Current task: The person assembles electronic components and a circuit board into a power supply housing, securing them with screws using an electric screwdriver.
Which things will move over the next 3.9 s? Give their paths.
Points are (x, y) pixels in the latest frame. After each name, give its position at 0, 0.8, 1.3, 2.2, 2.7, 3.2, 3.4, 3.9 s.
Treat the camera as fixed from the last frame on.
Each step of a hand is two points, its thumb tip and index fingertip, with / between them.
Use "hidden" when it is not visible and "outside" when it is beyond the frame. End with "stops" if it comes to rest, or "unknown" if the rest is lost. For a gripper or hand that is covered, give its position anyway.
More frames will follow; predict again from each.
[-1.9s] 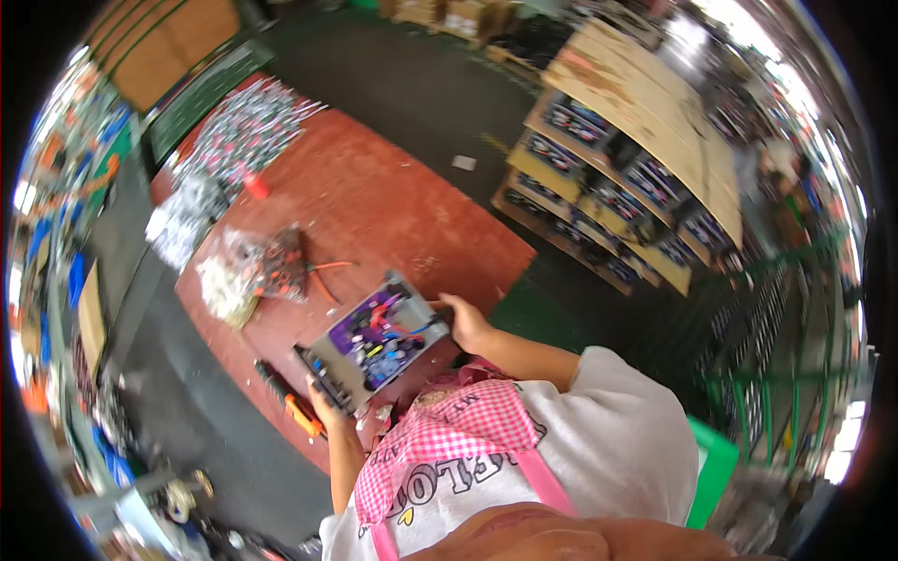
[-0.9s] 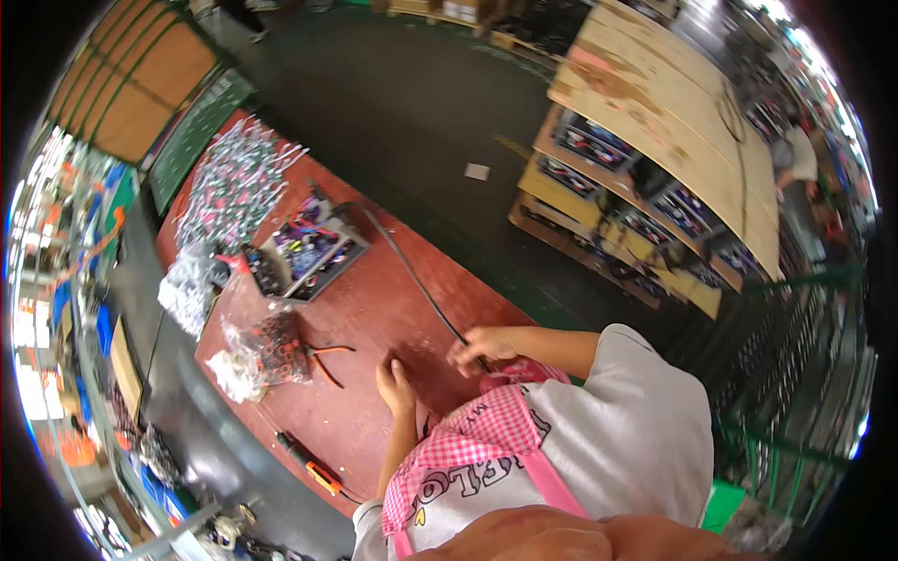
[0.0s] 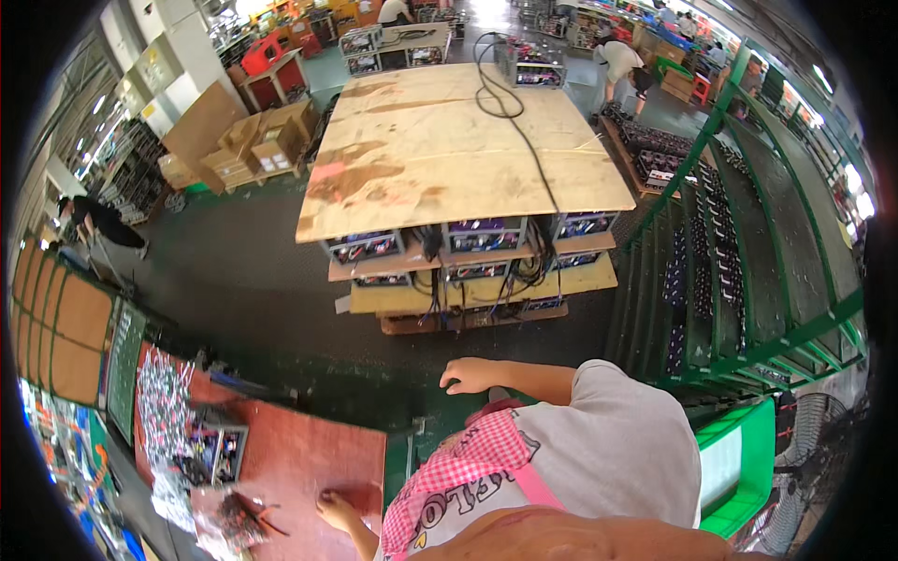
open grey power supply housing with cord: (535, 67) (535, 67) (533, 61) (513, 92) (482, 129) (488, 156) (483, 155) (444, 200)
left hand: (334, 494)/(321, 491) (425, 189)/(416, 176) (424, 187)/(410, 174) (431, 185)/(416, 175) (397, 173)/(397, 171) (388, 178)/(391, 177) (378, 185)/(379, 186) (364, 203)/(361, 203)
right hand: (451, 394)/(445, 386) (497, 112)/(497, 111) (505, 57)/(516, 53) (509, 88)/(514, 86) (471, 150)/(475, 143) (535, 103)/(530, 103) (516, 112)/(504, 121) (482, 68)/(484, 69)

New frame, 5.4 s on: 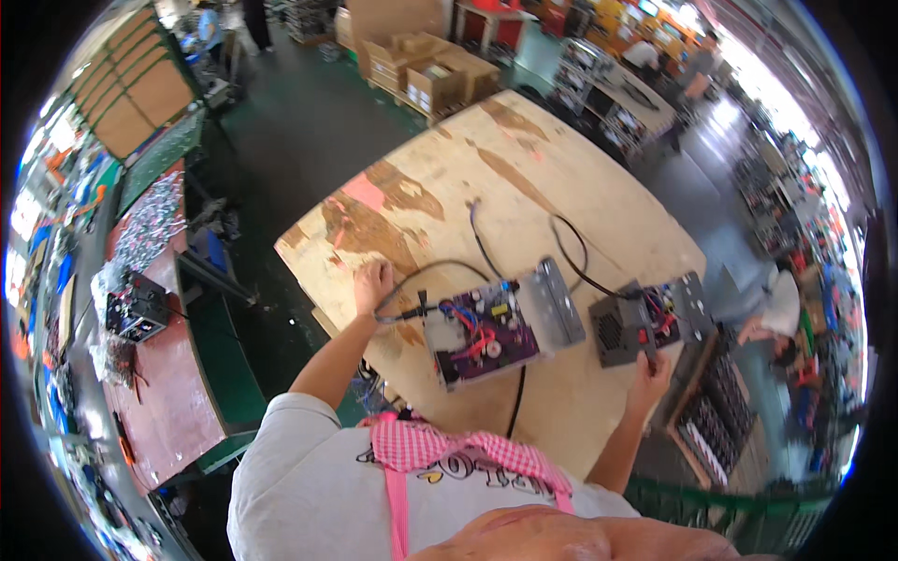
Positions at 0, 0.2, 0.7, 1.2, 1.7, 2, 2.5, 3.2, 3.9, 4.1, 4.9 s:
open grey power supply housing with cord: (498, 325) (504, 322) (509, 321) (504, 321) (365, 346) (196, 442) (156, 489) (139, 437) stops
open grey power supply housing with cord: (648, 320) (640, 342) (638, 349) (638, 349) hidden hidden hidden hidden hidden hidden hidden
small purple circuit board with components: hidden hidden hidden hidden hidden (152, 533) (152, 533) (152, 533) (141, 505) (118, 467) (111, 449)
left hand: (389, 267)/(387, 269) (393, 264)/(390, 263) (406, 304)/(424, 308) (413, 314)/(428, 311) (266, 383)/(284, 363) (190, 483)/(193, 473) (194, 538)/(194, 528) (175, 476)/(184, 473) (150, 503)/(145, 503) (138, 508)/(132, 509) (125, 447)/(117, 442)
right hand: (641, 354)/(650, 356) (630, 377)/(639, 377) (597, 347)/(599, 335) (587, 322)/(590, 317) (465, 299)/(468, 289) (207, 381)/(209, 364) (135, 436)/(134, 432) (119, 406)/(117, 404) (116, 405)/(118, 398) (110, 414)/(111, 408) (120, 459)/(121, 454)

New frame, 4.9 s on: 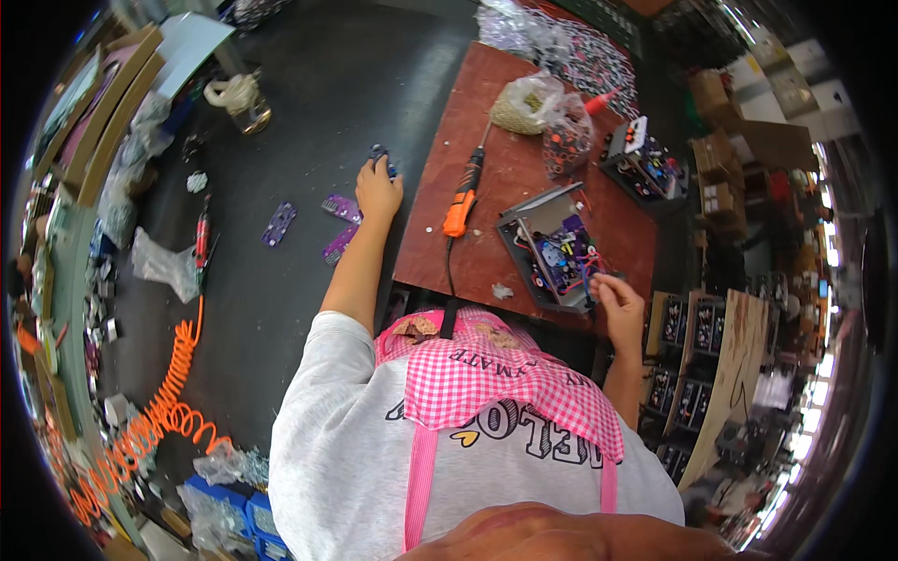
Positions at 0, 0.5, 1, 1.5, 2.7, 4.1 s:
open grey power supply housing with cord: (554, 250) (554, 250) (554, 250) (554, 250) (563, 246) (576, 249)
orange and black electric screwdriver: (464, 192) (464, 192) (466, 187) (500, 278) (660, 299) (665, 303)
small purple circuit board with components: (383, 160) (391, 172) (393, 172) (399, 175) (563, 221) (568, 204)
left hand: (399, 179)/(384, 158) (380, 182)/(380, 176) (369, 220)/(368, 215) (390, 164)/(403, 154) (552, 225)/(553, 219) (549, 157)/(537, 151)
right hand: (602, 286)/(597, 276) (512, 301)/(508, 288) (444, 212)/(480, 185) (503, 327)/(506, 275) (668, 335)/(647, 302) (666, 335)/(649, 310)

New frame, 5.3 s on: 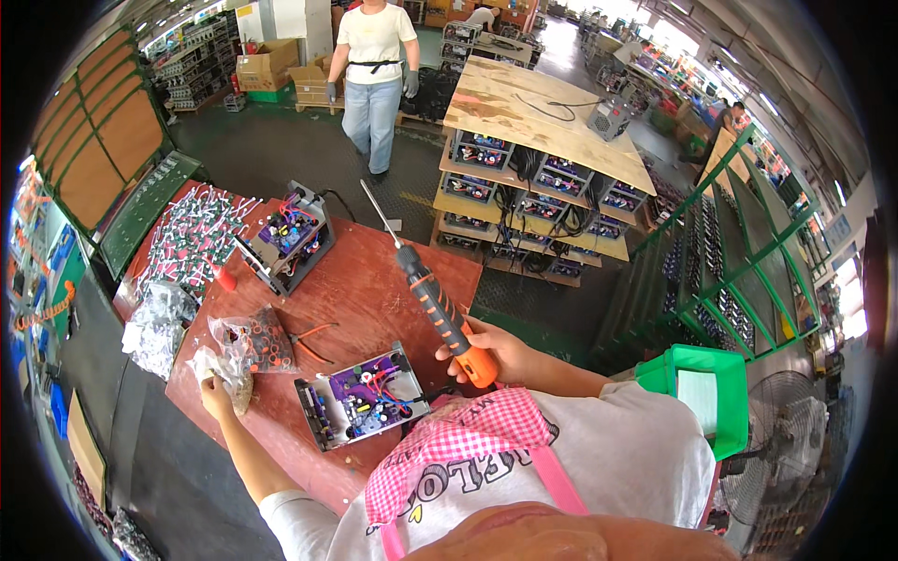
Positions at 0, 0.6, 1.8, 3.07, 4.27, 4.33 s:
orange and black electric screwdriver: (442, 313) (417, 333) (443, 358) (421, 341) (403, 339) (403, 338)
left hand: (212, 377)/(212, 381) (274, 399)/(276, 398) (325, 417)/(322, 406) (314, 418)/(312, 418) stops
right hand: (467, 337)/(449, 330) (452, 301)/(431, 339) (481, 334)/(452, 335) (449, 328)/(425, 319) (434, 326)/(409, 315) (434, 325)/(409, 315)

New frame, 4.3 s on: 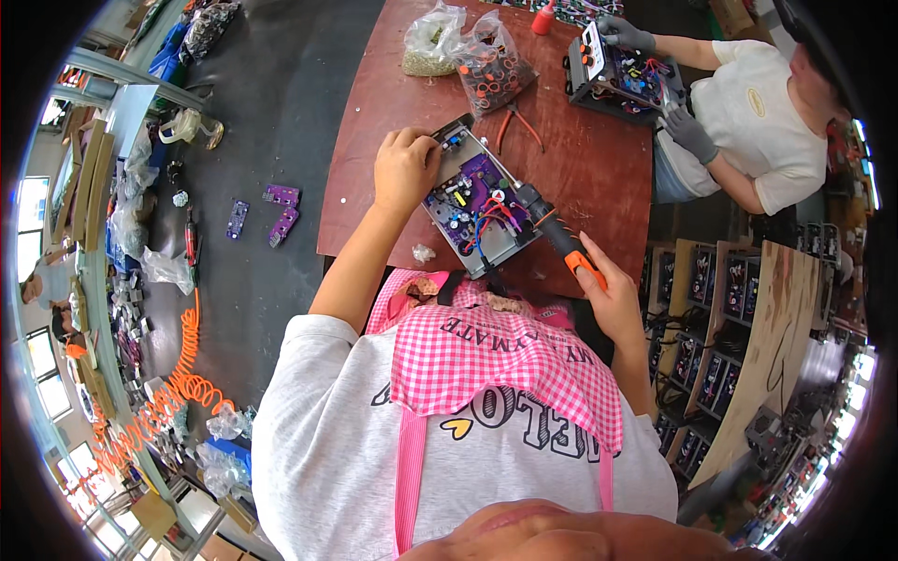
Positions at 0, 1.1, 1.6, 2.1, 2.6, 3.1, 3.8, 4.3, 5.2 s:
orange and black electric screwdriver: (557, 233) (546, 245) (537, 246) (534, 244) (534, 247) (535, 258) (534, 245) (539, 258) (552, 284)
small screw: hidden hidden hidden hidden hidden hidden hidden (427, 67) (446, 151)
left hand: (436, 148)/(434, 148) (453, 126)/(445, 128) (451, 123)/(447, 123) (453, 123)/(449, 122) (452, 102)/(445, 106) (441, 49)/(443, 48) (430, 30)/(430, 33) (413, 65)/(426, 59) (435, 145)/(451, 140)
right hand: (580, 269)/(585, 236) (572, 271)/(568, 248) (559, 275)/(564, 246) (558, 275)/(562, 248) (555, 280)/(563, 248) (541, 309)/(570, 265) (543, 294)/(562, 259) (555, 309)/(564, 269) (581, 340)/(581, 288)

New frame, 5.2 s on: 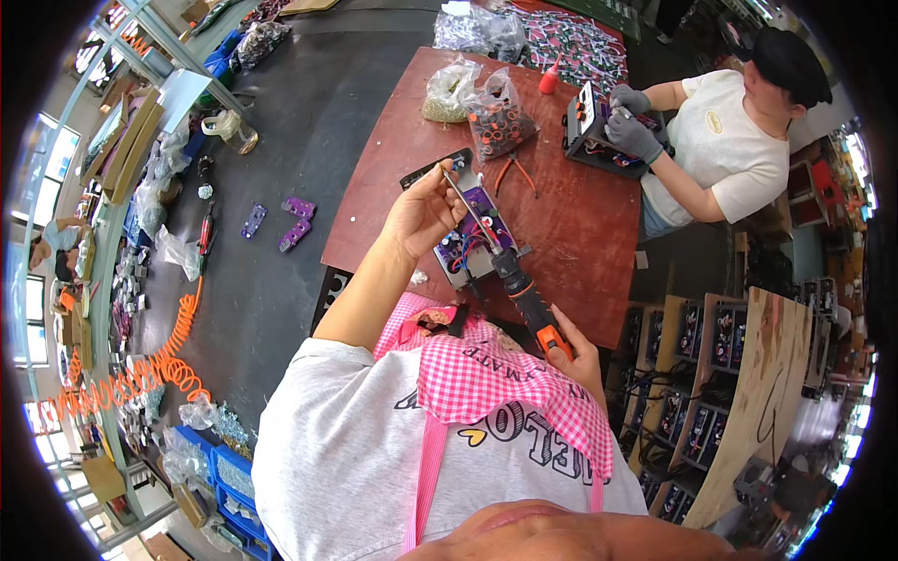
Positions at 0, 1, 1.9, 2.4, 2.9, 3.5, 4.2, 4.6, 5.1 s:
orange and black electric screwdriver: (528, 299) (465, 324) (441, 313) (438, 308) (440, 305) (445, 301) stops
small screw: (445, 171) (399, 195) hidden hidden hidden hidden hidden hidden hidden
left hand: (436, 165)/(450, 163) (396, 192)/(411, 191) (423, 169)/(415, 174) stops
right hand: (551, 349)/(555, 308) (466, 370)/(491, 330) (440, 348)/(459, 327) (438, 336)/(456, 316) (439, 334)/(459, 314) (441, 332)/(463, 314) (443, 332)/(467, 309) stops

